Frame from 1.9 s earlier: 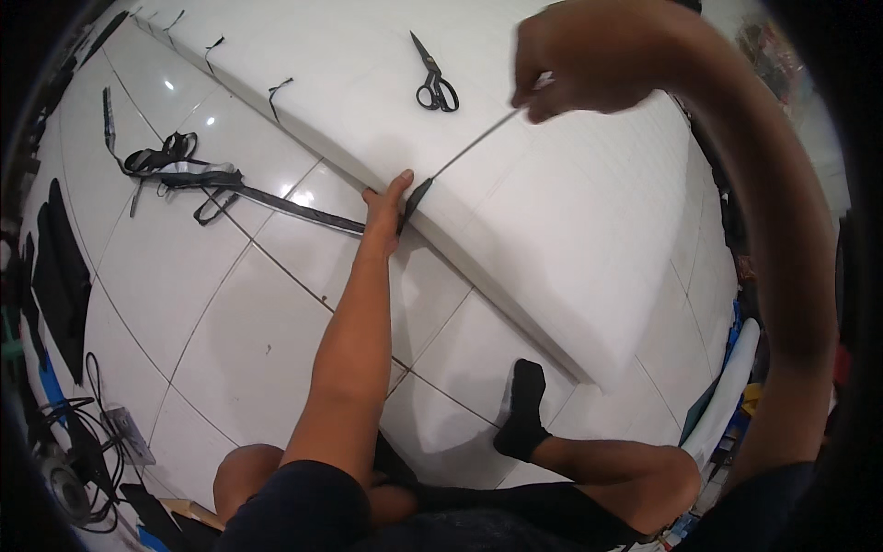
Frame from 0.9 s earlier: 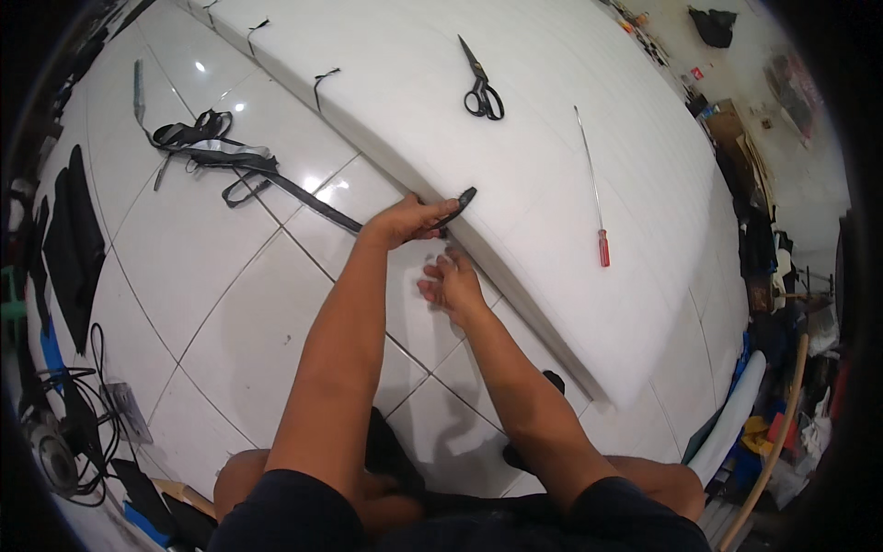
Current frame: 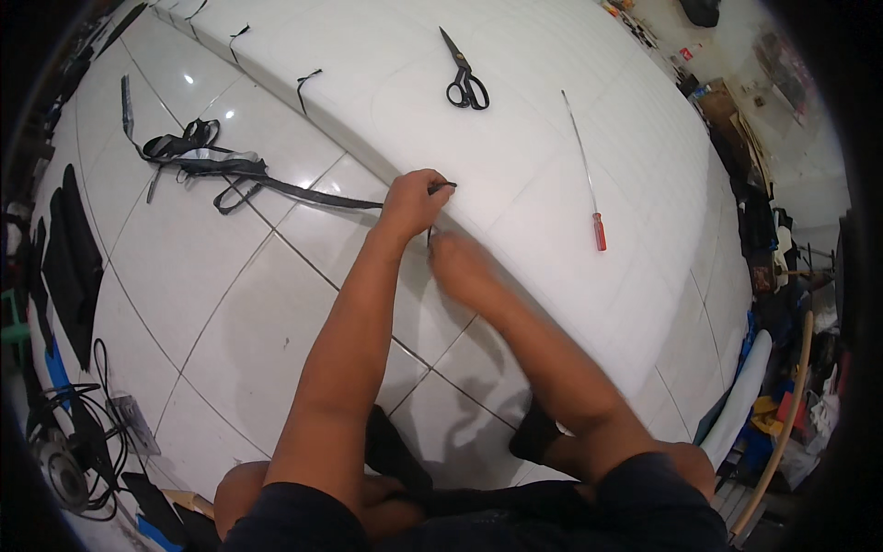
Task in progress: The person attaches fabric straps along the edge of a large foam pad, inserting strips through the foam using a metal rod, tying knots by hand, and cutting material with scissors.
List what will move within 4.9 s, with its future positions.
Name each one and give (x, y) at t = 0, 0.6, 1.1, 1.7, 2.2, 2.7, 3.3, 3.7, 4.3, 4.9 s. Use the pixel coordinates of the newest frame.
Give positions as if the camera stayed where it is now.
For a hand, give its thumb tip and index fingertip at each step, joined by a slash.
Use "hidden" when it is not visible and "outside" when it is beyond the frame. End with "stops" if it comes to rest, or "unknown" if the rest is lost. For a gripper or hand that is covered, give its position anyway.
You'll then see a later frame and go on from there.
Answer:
left hand: (450, 188)/(442, 186) (446, 192)/(437, 189) (442, 190)/(434, 188) (440, 187)/(438, 193) (447, 187)/(441, 195) (433, 185)/(429, 192) (432, 177)/(426, 188) (450, 193)/(446, 190) (443, 188)/(437, 184) (446, 181)/(440, 184)
right hand: (433, 256)/(439, 254) (468, 188)/(471, 188) (445, 175)/(445, 174) (446, 198)/(449, 188) (453, 195)/(462, 185) (444, 196)/(444, 192) (455, 194)/(459, 196) (457, 189)/(459, 187) (451, 195)/(444, 182) (460, 189)/(458, 181)

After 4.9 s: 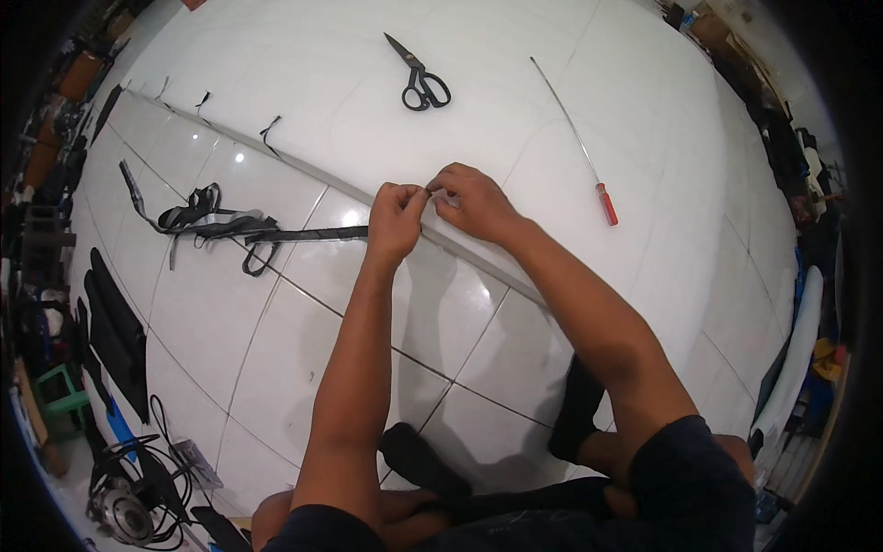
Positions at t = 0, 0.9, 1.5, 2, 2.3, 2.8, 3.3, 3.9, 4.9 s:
black tailor scissors: (418, 72) (415, 69) (515, 201) (529, 186) (664, 171) (677, 205) stops
black fabric strap: (341, 232) (302, 241) (290, 248) (368, 192) (406, 252) (471, 279) (484, 280) (454, 270) (477, 297)
large white foam pad: (455, 102) (455, 102) (455, 102) (455, 102) (455, 102) (455, 102) (455, 102) (518, 126) (598, 216)
left hand: (424, 192)/(421, 195) (391, 214)/(379, 217) (371, 205)/(364, 210) (358, 201)/(351, 205) (511, 226)/(506, 228) (546, 306)/(566, 265) (548, 293)/(568, 263) (499, 262)/(460, 250) (530, 236)/(501, 259)
right hand: (440, 196)/(436, 188) (412, 94)/(431, 90) (556, 247)/(568, 198) (562, 228)/(579, 209) (656, 207)/(677, 214) (674, 240)/(682, 228) (683, 307)/(687, 308) (682, 277)/(687, 289) (688, 308)/(671, 302)

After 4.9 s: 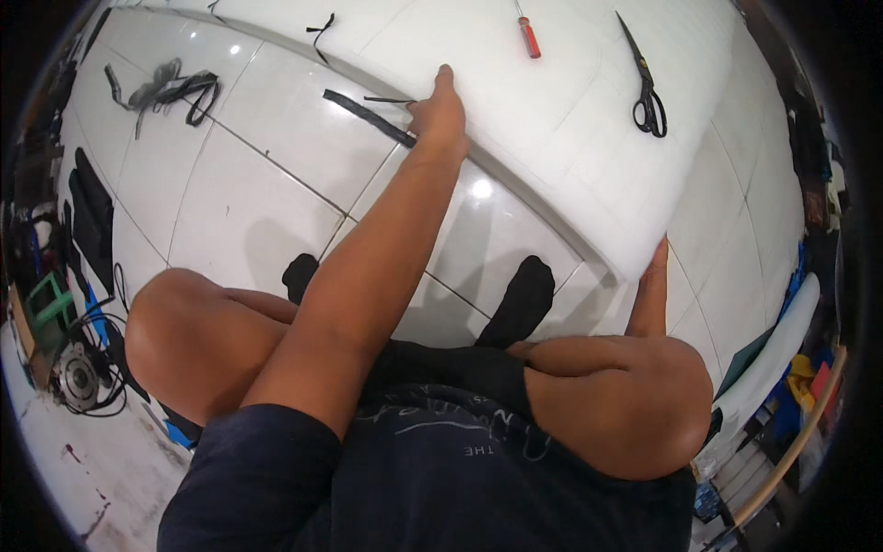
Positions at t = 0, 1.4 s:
large white foam pad: (545, 69) (491, 17)
right hand: (660, 213)/(642, 202) (649, 183)/(654, 199)

